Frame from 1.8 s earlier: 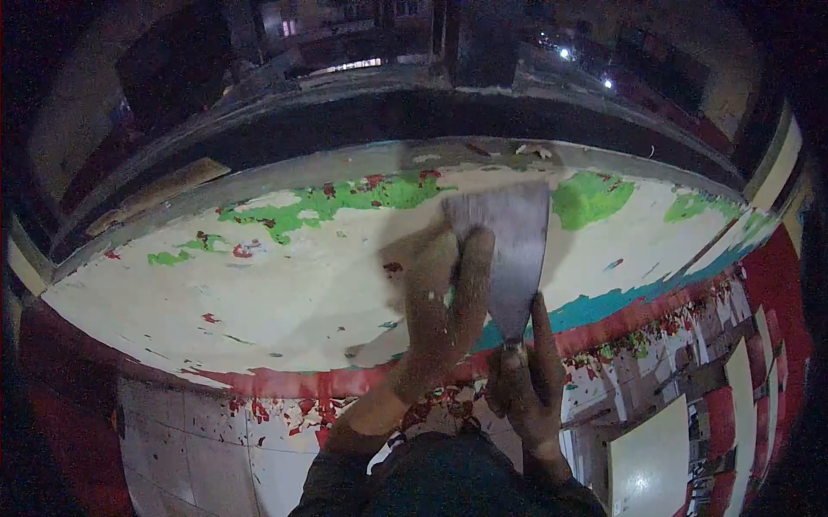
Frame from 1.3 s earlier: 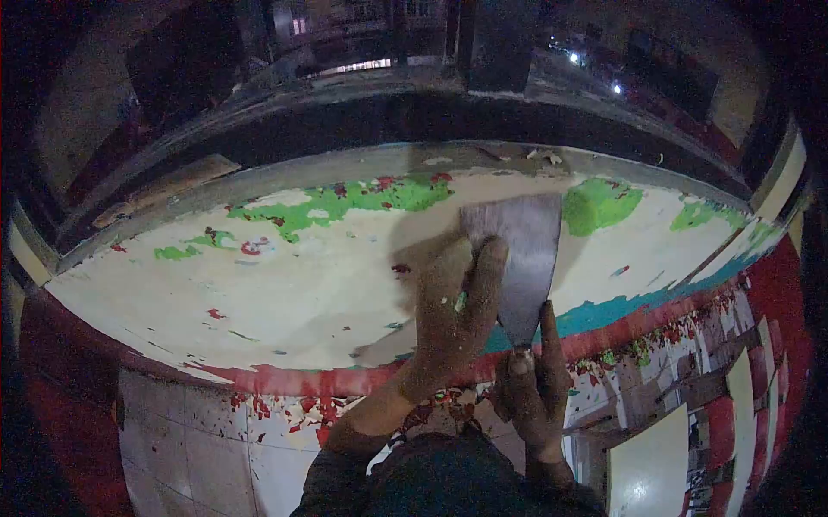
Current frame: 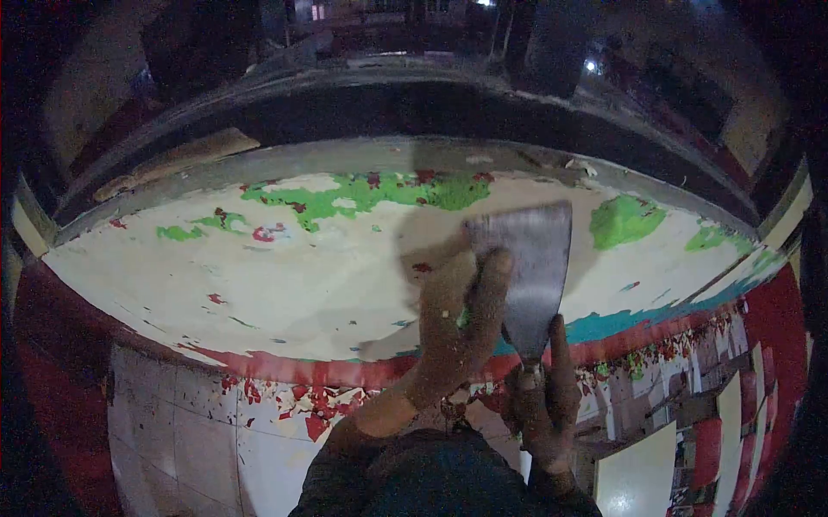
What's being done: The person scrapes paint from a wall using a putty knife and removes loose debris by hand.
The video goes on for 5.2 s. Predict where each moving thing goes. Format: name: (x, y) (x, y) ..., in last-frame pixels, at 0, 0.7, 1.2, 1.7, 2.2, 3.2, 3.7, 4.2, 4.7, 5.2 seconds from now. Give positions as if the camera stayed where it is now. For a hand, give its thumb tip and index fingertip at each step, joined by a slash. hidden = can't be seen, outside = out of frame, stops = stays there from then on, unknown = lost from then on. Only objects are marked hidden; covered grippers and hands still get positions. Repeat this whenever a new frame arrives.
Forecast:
wide metal putty knife: (532, 293) (526, 295) (517, 293) (516, 293) (516, 297) (523, 277) (526, 278) (529, 279) (533, 283) (529, 296)
left hand: (501, 261)/(490, 284) (487, 254)/(477, 275) (484, 258)/(478, 277) (486, 257)/(476, 283) (491, 261)/(484, 286) (506, 239)/(499, 245) (497, 238)/(484, 257) (513, 235)/(505, 256) (519, 236)/(500, 254) (498, 293)/(489, 287)
right hand: (531, 370)/(550, 321) (521, 378)/(550, 324) (510, 377)/(545, 323) (507, 377)/(541, 324) (507, 381)/(541, 326) (504, 370)/(537, 314) (509, 367)/(543, 311) (505, 369)/(545, 316) (508, 376)/(555, 317) (510, 386)/(537, 331)

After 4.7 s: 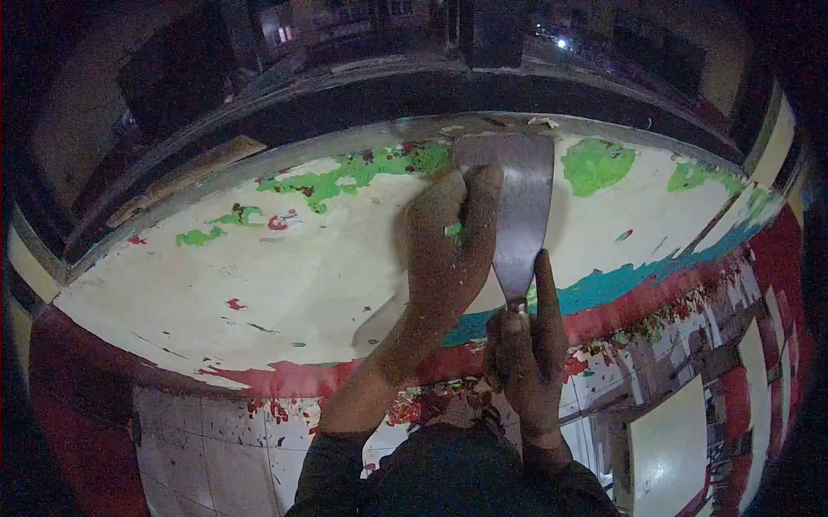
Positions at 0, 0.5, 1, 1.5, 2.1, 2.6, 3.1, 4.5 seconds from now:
wide metal putty knife: (519, 225) (519, 240) (547, 271) (582, 266) (690, 270) (633, 241) (730, 259) (468, 248)
left hand: (495, 182)/(485, 205) (489, 237)/(482, 236) (460, 134)/(441, 126) (472, 180)/(448, 117) (626, 252)/(656, 216) (508, 216)/(524, 158) (658, 200)/(664, 159) (414, 218)/(415, 215)
right hand: (515, 315)/(548, 258) (520, 328)/(536, 277) (557, 338)/(565, 296) (588, 326)/(591, 293) (676, 322)/(689, 302) (623, 308)/(638, 273) (699, 320)/(726, 294) (473, 313)/(466, 278)

